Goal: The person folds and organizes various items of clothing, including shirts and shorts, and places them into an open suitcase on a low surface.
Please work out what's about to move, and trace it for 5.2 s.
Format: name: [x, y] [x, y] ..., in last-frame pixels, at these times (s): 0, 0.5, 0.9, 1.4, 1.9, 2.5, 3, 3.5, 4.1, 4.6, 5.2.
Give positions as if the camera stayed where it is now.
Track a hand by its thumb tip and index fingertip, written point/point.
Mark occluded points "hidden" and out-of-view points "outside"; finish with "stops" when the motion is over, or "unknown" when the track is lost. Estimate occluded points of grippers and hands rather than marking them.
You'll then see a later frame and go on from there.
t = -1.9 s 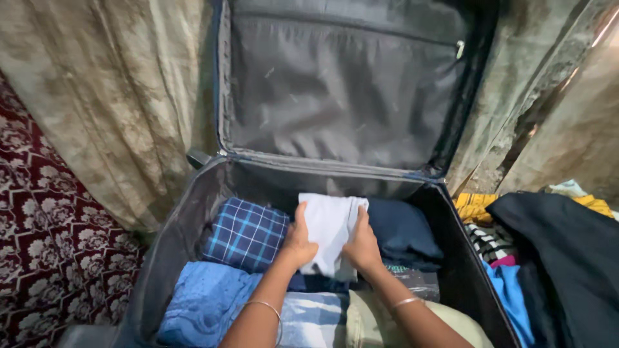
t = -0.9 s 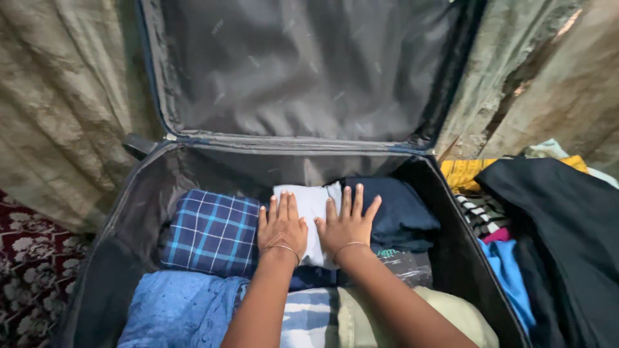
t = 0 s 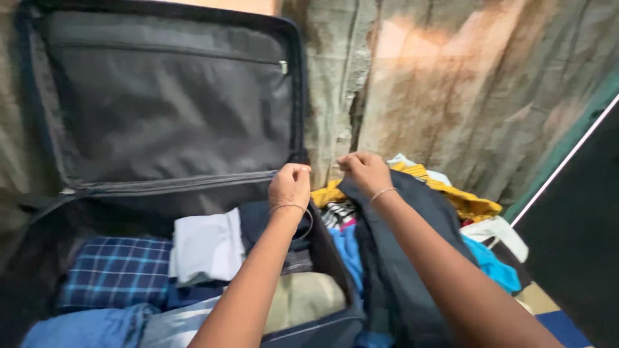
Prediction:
large black garment: [416, 256] [397, 235] [433, 199] [423, 242] [432, 254] stops
cream printed shorts: hidden hidden hidden [404, 200] [404, 206] [413, 184] [430, 128] [492, 181] [452, 194] [473, 227] [446, 210]
left hand: [304, 168]/[305, 170] [384, 217]/[350, 214] [468, 154]/[444, 167] [405, 211]/[388, 200] [407, 207]/[385, 191] [392, 148]/[387, 152] [415, 44]/[401, 47] [467, 170]/[429, 118] [410, 142]/[416, 139] [437, 153]/[404, 81] [379, 183]/[349, 132]
right hand: [346, 158]/[340, 163] [413, 224]/[432, 200] [422, 190]/[416, 188] [422, 175]/[415, 175] [406, 200]/[409, 195] [409, 184]/[391, 183] [432, 107]/[426, 108] [488, 65]/[473, 90] [453, 152]/[437, 157] [415, 72]/[417, 100] [547, 86]/[530, 70]

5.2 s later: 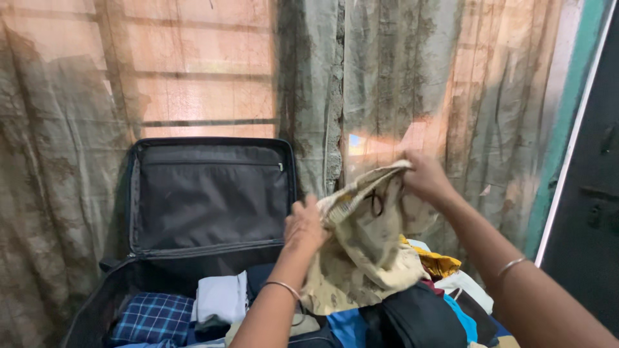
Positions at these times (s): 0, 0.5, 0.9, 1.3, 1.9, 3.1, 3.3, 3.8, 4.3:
cream printed shorts: [363, 242] [385, 239] [380, 257] [389, 269] [326, 227] [315, 253] [330, 224] [302, 254] [301, 234]
left hand: [330, 231]/[311, 202] [294, 198]/[306, 207] [319, 217]/[311, 209] [360, 176]/[358, 198] [232, 154]/[258, 155] [242, 174]/[257, 174] [241, 172]/[258, 176] [231, 181]/[249, 184] [217, 180]/[236, 174]
right hand: [407, 173]/[399, 166] [436, 188]/[427, 191] [398, 193]/[408, 197] [354, 197]/[344, 188] [393, 201]/[388, 204] [316, 217]/[312, 223] [349, 141]/[360, 140] [319, 273]/[316, 270] [341, 254]/[340, 245]

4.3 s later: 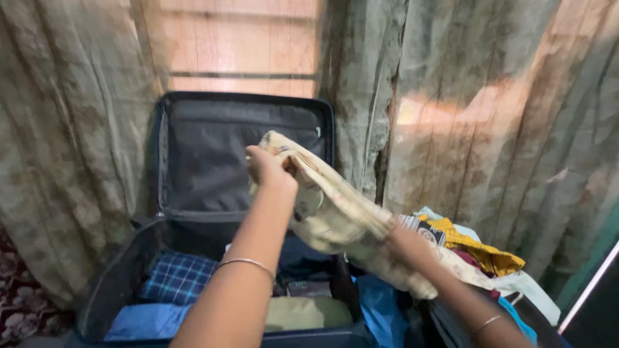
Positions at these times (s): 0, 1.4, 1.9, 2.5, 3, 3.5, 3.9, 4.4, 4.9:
cream printed shorts: [343, 213] [381, 231] [409, 205] [420, 223] [398, 244] [416, 220] [459, 251] [446, 230] [469, 230]
left hand: [254, 146]/[275, 140] [373, 146]/[378, 144] [374, 137]/[376, 128] [393, 158]/[390, 146] [381, 170]/[389, 164] [381, 187]/[380, 177] [443, 179]/[442, 172] [369, 230]/[362, 218] [455, 142]/[451, 119]
right hand: [384, 237]/[384, 226] [422, 230]/[401, 210] [470, 144]/[464, 128] [498, 177]/[488, 157] [421, 250]/[424, 242] [512, 166]/[508, 153] [507, 231]/[492, 204] [453, 164]/[444, 155] [492, 189]/[469, 178]

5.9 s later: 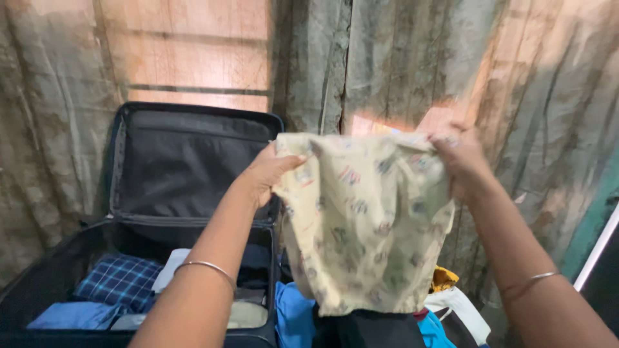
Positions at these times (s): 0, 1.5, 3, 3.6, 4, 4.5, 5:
cream printed shorts: [366, 222] [311, 225] [312, 227] [313, 239] [334, 209] [308, 208] [288, 226]
left hand: [301, 153]/[301, 145] [238, 159]/[235, 144] [237, 142]/[263, 153] [301, 143]/[320, 148] [310, 150]/[316, 137] [267, 162]/[282, 161] [275, 158]/[287, 168]
right hand: [433, 142]/[439, 132] [395, 168]/[404, 143] [393, 162]/[373, 150] [335, 177]/[330, 163] [360, 132]/[360, 122] [320, 131]/[309, 138] [306, 183]/[299, 187]

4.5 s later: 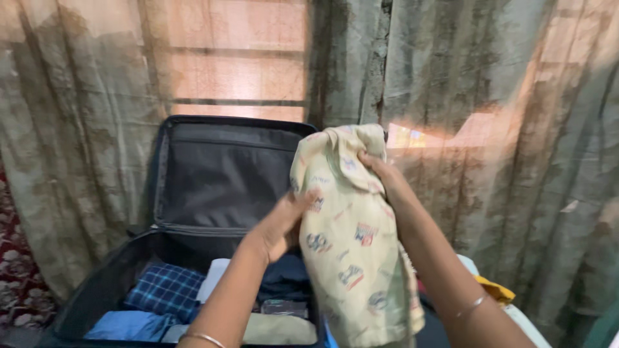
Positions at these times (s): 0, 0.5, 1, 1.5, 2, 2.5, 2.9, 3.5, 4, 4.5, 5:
cream printed shorts: [353, 237] [330, 252] [303, 240] [308, 227] [329, 239] [354, 212] [396, 207] [374, 210] [333, 198] [308, 209] [322, 205]
left hand: [315, 193]/[327, 189] [317, 183]/[327, 193] [295, 205]/[310, 205] [298, 213]/[284, 182] [315, 197]/[286, 173] [350, 210]/[359, 194] [329, 200]/[368, 189] [323, 203]/[351, 193] [321, 218]/[332, 211] [262, 220]/[319, 212] [326, 213]/[336, 212]
right hand: [362, 158]/[350, 163] [349, 210]/[340, 212] [321, 226]/[318, 205] [340, 211]/[351, 194] [359, 214]/[369, 197] [363, 228]/[347, 161] [367, 250]/[338, 197] [412, 192]/[413, 191] [388, 178]/[375, 172] [358, 170]/[341, 171] [361, 155]/[344, 156]

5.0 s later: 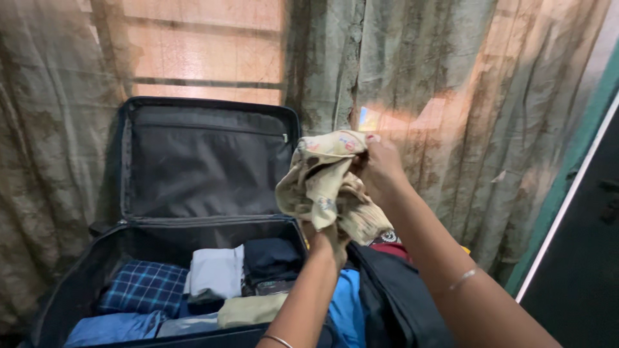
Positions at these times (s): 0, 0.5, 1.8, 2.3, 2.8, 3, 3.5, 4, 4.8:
cream printed shorts: [327, 189] [386, 205] [284, 216] [183, 268] [161, 275] [155, 276] [159, 281] [160, 275] [163, 287]
left hand: [328, 197]/[335, 195] [355, 186]/[373, 179] [266, 201]/[246, 200] [180, 256]/[158, 260] [156, 272]/[135, 254] [154, 276]/[148, 264] [152, 278]/[146, 269] [153, 296]/[136, 283] [316, 222]/[306, 228]
right hand: [369, 136]/[352, 137] [430, 181]/[429, 184] [300, 205]/[282, 211] [201, 264]/[202, 269] [193, 284]/[202, 269] [173, 278]/[184, 258] [172, 298]/[190, 279] [188, 294]/[195, 284] [383, 227]/[373, 229]

